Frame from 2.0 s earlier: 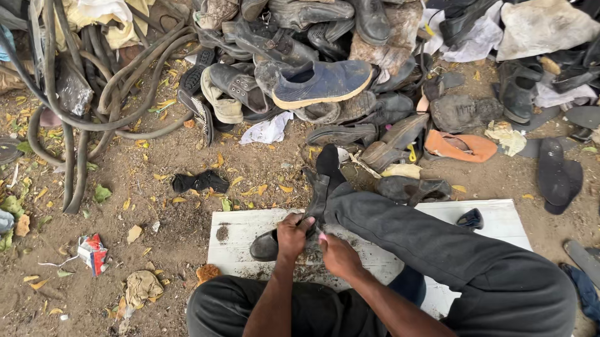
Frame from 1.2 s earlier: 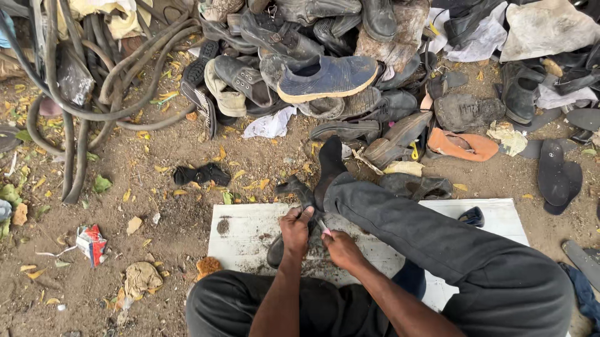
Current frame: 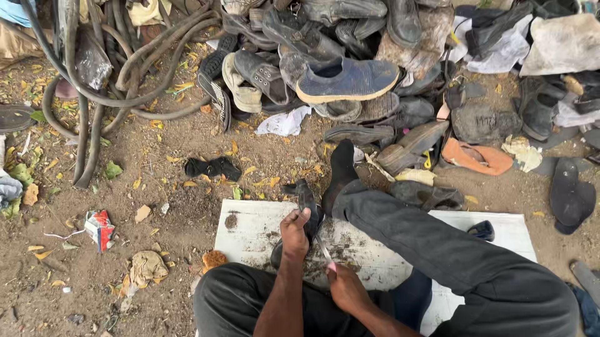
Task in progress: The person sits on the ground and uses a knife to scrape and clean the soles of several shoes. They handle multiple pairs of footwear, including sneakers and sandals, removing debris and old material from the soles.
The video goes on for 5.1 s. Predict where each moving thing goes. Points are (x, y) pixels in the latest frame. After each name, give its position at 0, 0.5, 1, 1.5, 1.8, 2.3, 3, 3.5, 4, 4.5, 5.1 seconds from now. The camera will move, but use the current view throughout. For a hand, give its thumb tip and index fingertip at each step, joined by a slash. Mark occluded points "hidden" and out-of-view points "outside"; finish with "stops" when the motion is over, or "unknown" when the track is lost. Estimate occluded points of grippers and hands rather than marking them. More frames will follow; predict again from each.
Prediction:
knife with pink handle: (327, 256) (328, 243) (322, 228) (326, 264) (324, 271) (334, 276) (331, 279) (332, 273) hidden hidden (401, 214)
black shoe with treaded rubber sole: (302, 223) (306, 224) (314, 225) (317, 223) (318, 225) (326, 225) (333, 231) (327, 241) (326, 235) (327, 237) (353, 200)
black shoe upper with strap: hidden hidden hidden hidden hidden hidden hidden (292, 223) (292, 227) (293, 239) (270, 228)
left hand: (307, 208)/(302, 212) (309, 204)/(307, 210) (323, 234)/(320, 235) (321, 230)/(318, 234) (324, 238)/(318, 239) (335, 246)/(331, 246) (340, 241)/(342, 247) (320, 247)/(311, 249) (308, 251)/(302, 259) (301, 257)/(296, 260) (306, 223)/(294, 222)
right hand: (324, 261)/(326, 263) (330, 253)/(333, 259) (334, 248)/(337, 255) (325, 265)/(328, 280) (324, 274)/(324, 291) (334, 283)/(333, 298) (325, 292)/(320, 302) (334, 289)/(331, 284) (326, 255)/(321, 245) (328, 271)/(328, 272) (408, 239)/(405, 222)

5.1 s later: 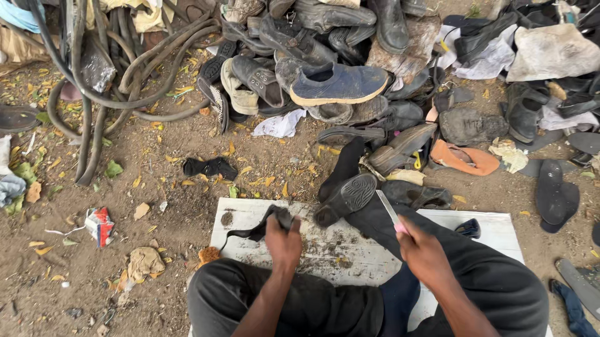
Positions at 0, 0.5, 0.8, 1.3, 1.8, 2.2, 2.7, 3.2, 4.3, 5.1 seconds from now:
knife with pink handle: (391, 213) (360, 204) (350, 205) (301, 244) (314, 239) (305, 233) (337, 232) (345, 209) (320, 216) (388, 196)
black shoe with treaded rubber sole: (345, 199) (298, 206) (286, 218) (283, 213) (289, 218) (296, 218) (291, 224) (305, 216) (299, 216) (298, 228)
black shoe upper with strap: (265, 225) (281, 202) (271, 202) (264, 199) (269, 204) (273, 206) (272, 204) (282, 201) (266, 170) hidden
black insole: hidden hidden hidden (285, 205) (291, 211) (299, 203) (339, 208) (343, 218) (319, 231) hidden
left hand: (300, 221)/(289, 219) (312, 232)/(294, 222) (284, 230)/(275, 224) (268, 218)/(278, 215) (276, 224)/(286, 221) (281, 225)/(293, 223) (285, 228)/(291, 230) (297, 228)/(290, 217) (260, 174)/(269, 175) (299, 220)/(290, 215)
right hand: (397, 237)/(395, 221) (361, 224)/(361, 209) (350, 227)/(350, 214) (318, 258)/(308, 262) (318, 248)/(313, 258) (310, 249)/(305, 260) (340, 239)/(342, 247) (336, 230)/(341, 226) (329, 245)/(329, 233) (419, 185)/(427, 179)

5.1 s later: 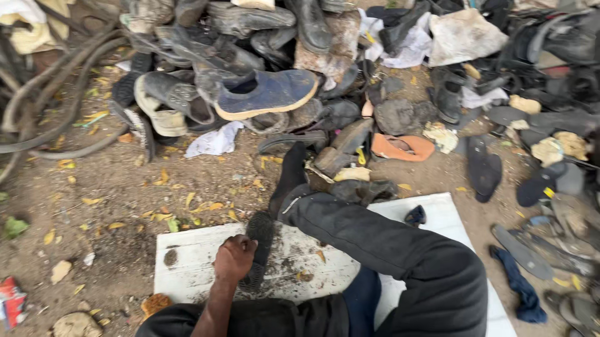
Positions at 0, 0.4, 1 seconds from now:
knife with pink handle: (339, 196) (368, 179) hidden
black shoe with treaded rubber sole: (256, 249) (252, 236) (214, 229)
left hand: (256, 240)/(246, 237) (265, 258)/(235, 227) (226, 250)/(192, 230)
right hand: (365, 179)/(371, 172) (378, 179)/(386, 171) (434, 214)/(437, 214)

